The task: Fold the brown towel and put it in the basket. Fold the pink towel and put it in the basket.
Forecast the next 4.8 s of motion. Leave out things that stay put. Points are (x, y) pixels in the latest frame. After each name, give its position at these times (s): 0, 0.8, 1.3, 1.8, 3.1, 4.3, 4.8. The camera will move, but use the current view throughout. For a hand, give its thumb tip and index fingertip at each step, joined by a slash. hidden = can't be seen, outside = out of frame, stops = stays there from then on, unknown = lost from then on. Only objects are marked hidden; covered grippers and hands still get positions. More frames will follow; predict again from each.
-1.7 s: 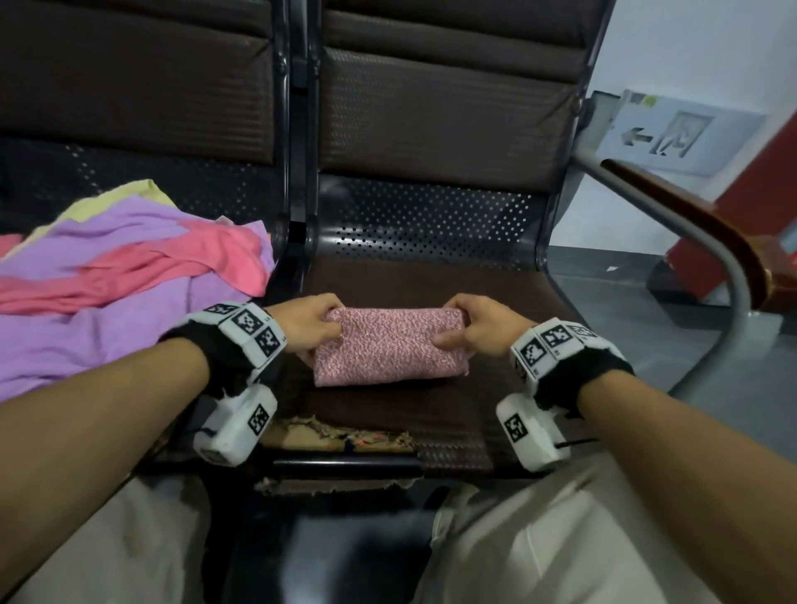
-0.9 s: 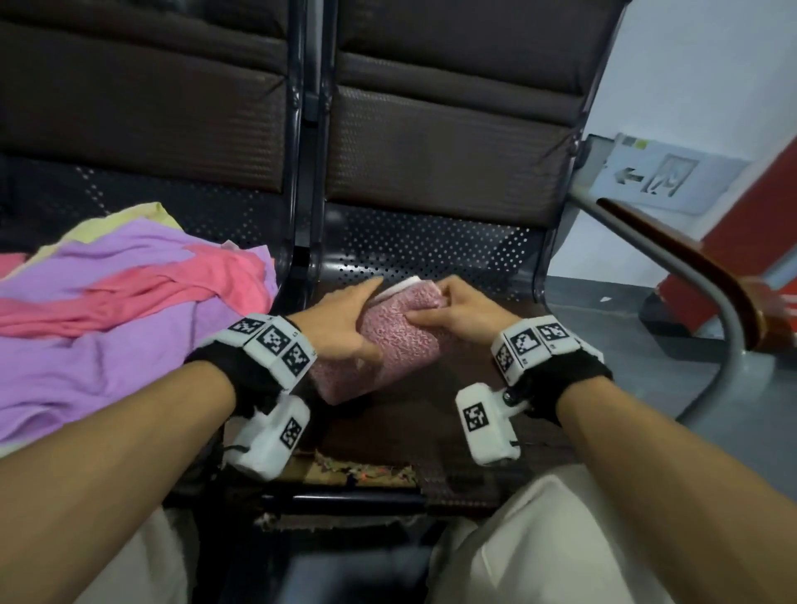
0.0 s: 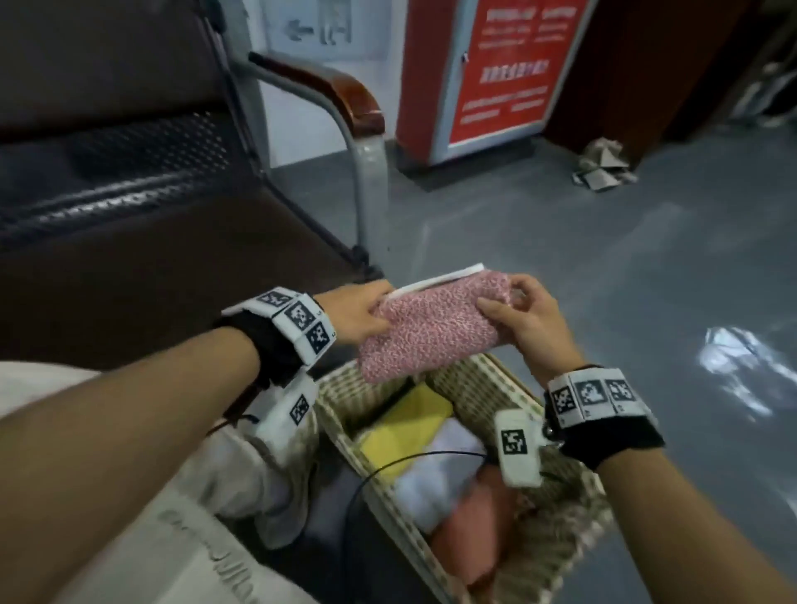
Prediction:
pinkish-brown speckled towel: (433, 325) (478, 520) (478, 527) hidden hidden hidden hidden
left hand: (395, 328)/(393, 309) (435, 481)/(438, 476) (324, 300)/(334, 303) outside outside outside outside
right hand: (477, 306)/(489, 288) (494, 475)/(494, 462) (410, 355)/(410, 355) outside outside outside (5, 237)/outside

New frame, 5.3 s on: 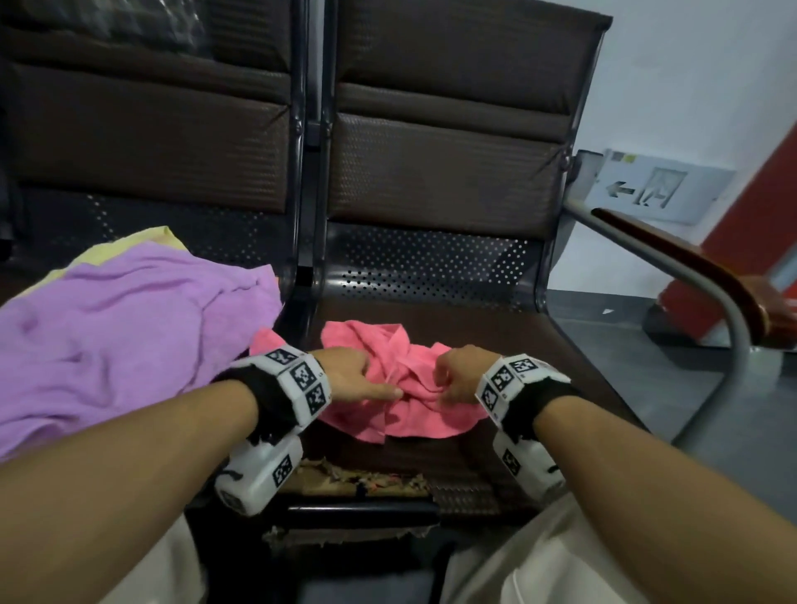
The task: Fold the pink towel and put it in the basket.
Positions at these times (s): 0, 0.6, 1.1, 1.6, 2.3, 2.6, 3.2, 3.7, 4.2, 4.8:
bright pink towel: (396, 380) (374, 379) (339, 346) (352, 349) (353, 352) (355, 357) (356, 361) (328, 376) (337, 420) (385, 376)
left hand: (402, 389)/(358, 388) (365, 322)/(365, 330) (330, 280)/(323, 293) (325, 235)/(313, 258) (342, 255)/(340, 262) (346, 280)/(359, 286) (355, 272)/(364, 280) (245, 250)/(253, 264) (262, 274)/(276, 279) (248, 250)/(249, 256)
right hand: (429, 408)/(437, 389) (388, 319)/(372, 290) (358, 282)/(361, 287) (408, 260)/(400, 257) (366, 268)/(378, 277) (366, 279)/(366, 283) (370, 263)/(383, 270) (405, 379)/(432, 374) (473, 393)/(475, 389) (519, 264)/(527, 269)

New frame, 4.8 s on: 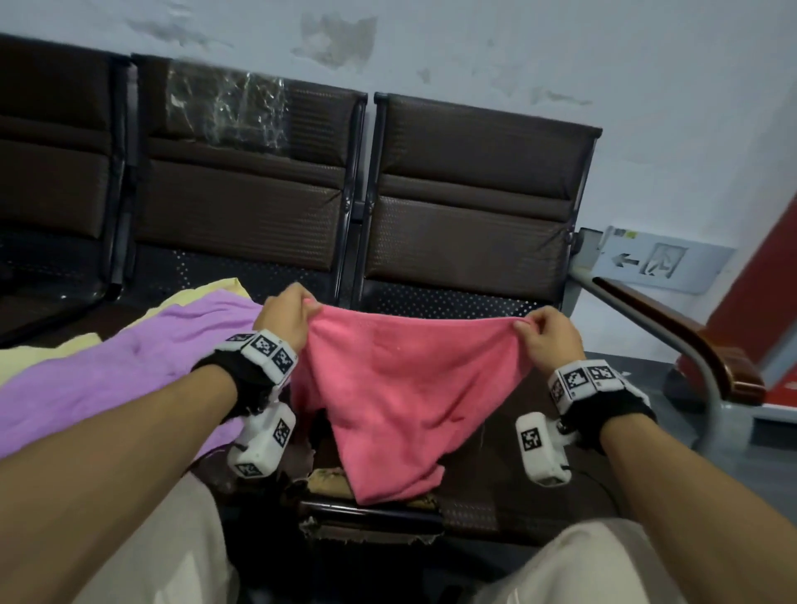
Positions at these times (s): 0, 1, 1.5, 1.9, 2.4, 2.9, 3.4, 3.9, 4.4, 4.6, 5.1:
bright pink towel: (405, 386) (409, 386) (402, 397) (403, 396) (396, 403) (378, 399) (384, 394) (391, 388) (403, 318) (401, 333) (420, 258)
left hand: (312, 299)/(311, 304) (341, 274)/(345, 276) (389, 300)/(395, 301) (396, 321)/(400, 320) (398, 330)/(402, 333) (344, 311)/(348, 328) (359, 335)/(354, 331) (354, 312)/(359, 311) (340, 198)/(346, 197) (333, 208)/(341, 201) (374, 166)/(386, 164)
right hand: (515, 319)/(522, 324) (507, 319)/(506, 314) (442, 327)/(429, 316) (411, 321)/(419, 326) (396, 334)/(405, 337) (398, 365)/(423, 374) (428, 357)/(439, 346) (451, 348)/(461, 338) (476, 198)/(485, 204) (468, 201)/(472, 221) (495, 182)/(486, 189)

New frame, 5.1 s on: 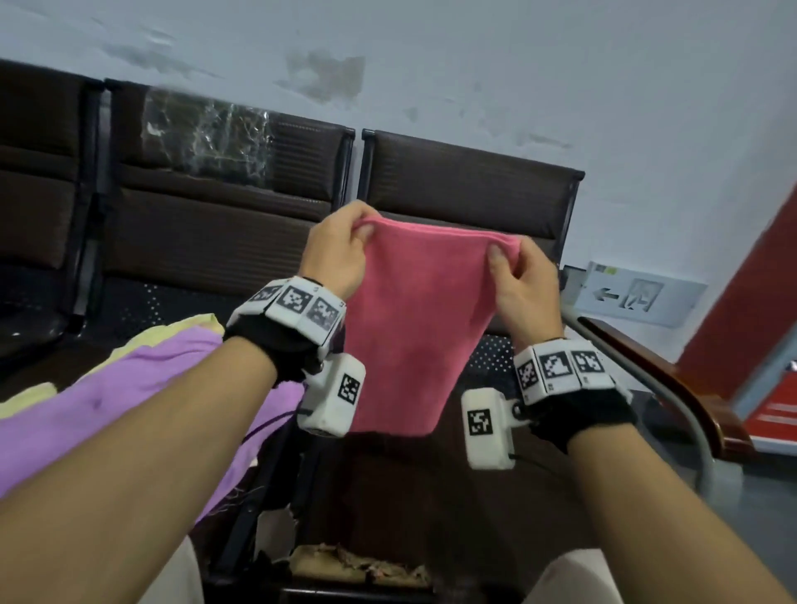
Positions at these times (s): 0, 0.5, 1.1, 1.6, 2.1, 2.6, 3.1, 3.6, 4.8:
bright pink towel: (415, 324) (415, 552) (404, 487) (399, 502) (405, 501) (396, 473) (389, 461) (554, 467) outside
left hand: (368, 228)/(380, 225) (371, 490)/(377, 481) (368, 422)/(370, 413) (379, 514)/(375, 485) (363, 477)/(357, 482) (365, 450)/(358, 449) (393, 458)/(378, 393) (500, 451)/(494, 417) outside
right hand: (493, 249)/(484, 254) (471, 494)/(462, 497) (446, 439)/(448, 445) (442, 560)/(419, 516) (444, 536)/(436, 490) (431, 466)/(446, 461) (410, 431)/(420, 421) (583, 413)/(591, 375) outside

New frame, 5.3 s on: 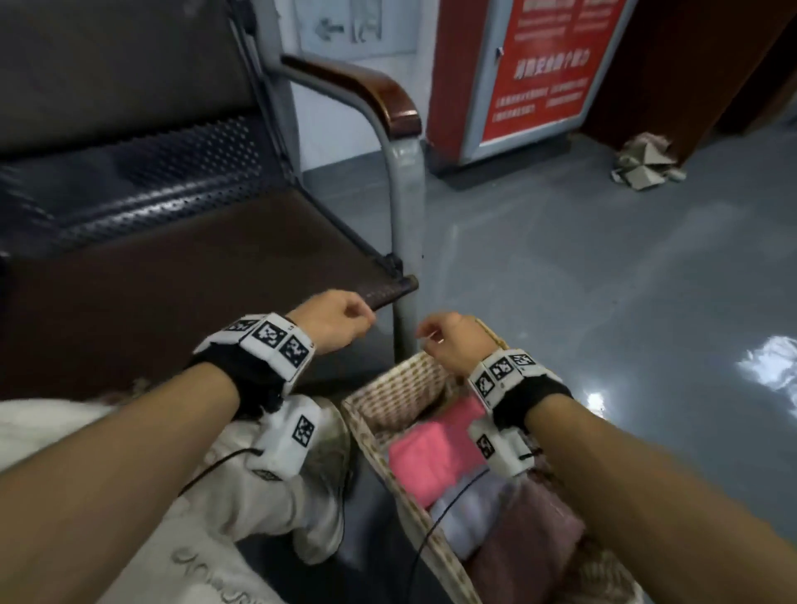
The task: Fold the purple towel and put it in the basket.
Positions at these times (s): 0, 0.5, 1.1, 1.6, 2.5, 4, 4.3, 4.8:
purple towel: outside outside outside outside (1, 353) outside outside outside
left hand: (369, 321)/(376, 323) outside outside outside outside outside outside outside
right hand: (423, 339)/(414, 336) (37, 194)/(39, 202) outside outside (37, 181)/(40, 172) outside outside (70, 288)/(53, 217)

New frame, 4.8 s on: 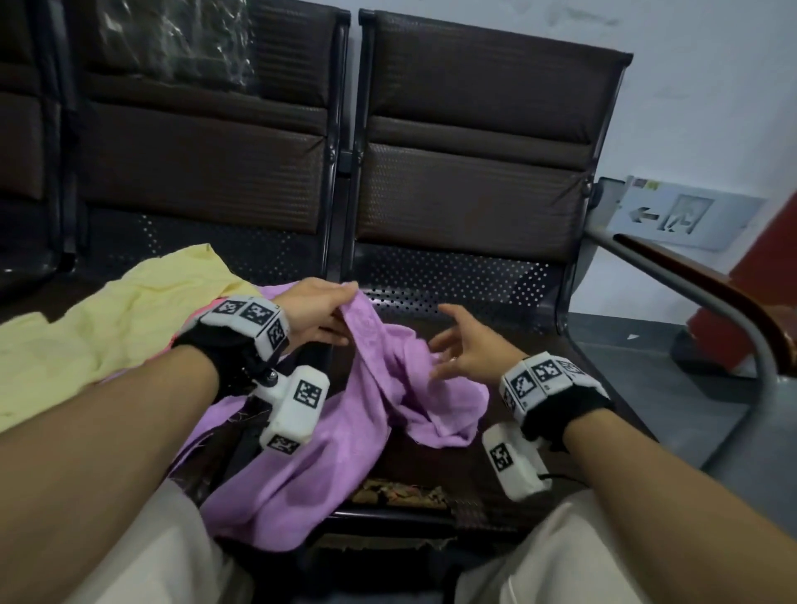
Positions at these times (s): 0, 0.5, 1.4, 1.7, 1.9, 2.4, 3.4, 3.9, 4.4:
purple towel: (364, 411) (360, 400) (346, 368) (362, 355) (371, 355) (357, 378) (364, 379) (327, 365) (346, 367)
left hand: (361, 287)/(368, 311) (382, 322)/(378, 323) (379, 270)/(378, 274) (367, 327)/(354, 329) (365, 303)/(337, 315) (347, 245)/(353, 247) (379, 294)/(389, 298) (249, 246)/(277, 253) (277, 263)/(278, 279)
right hand: (427, 377)/(435, 314) (432, 416)/(436, 402) (386, 278)/(380, 305) (474, 234)/(450, 265) (482, 250)/(472, 252) (407, 318)/(410, 315) (389, 284)/(396, 295) (408, 387)/(438, 382) (469, 384)/(458, 337)

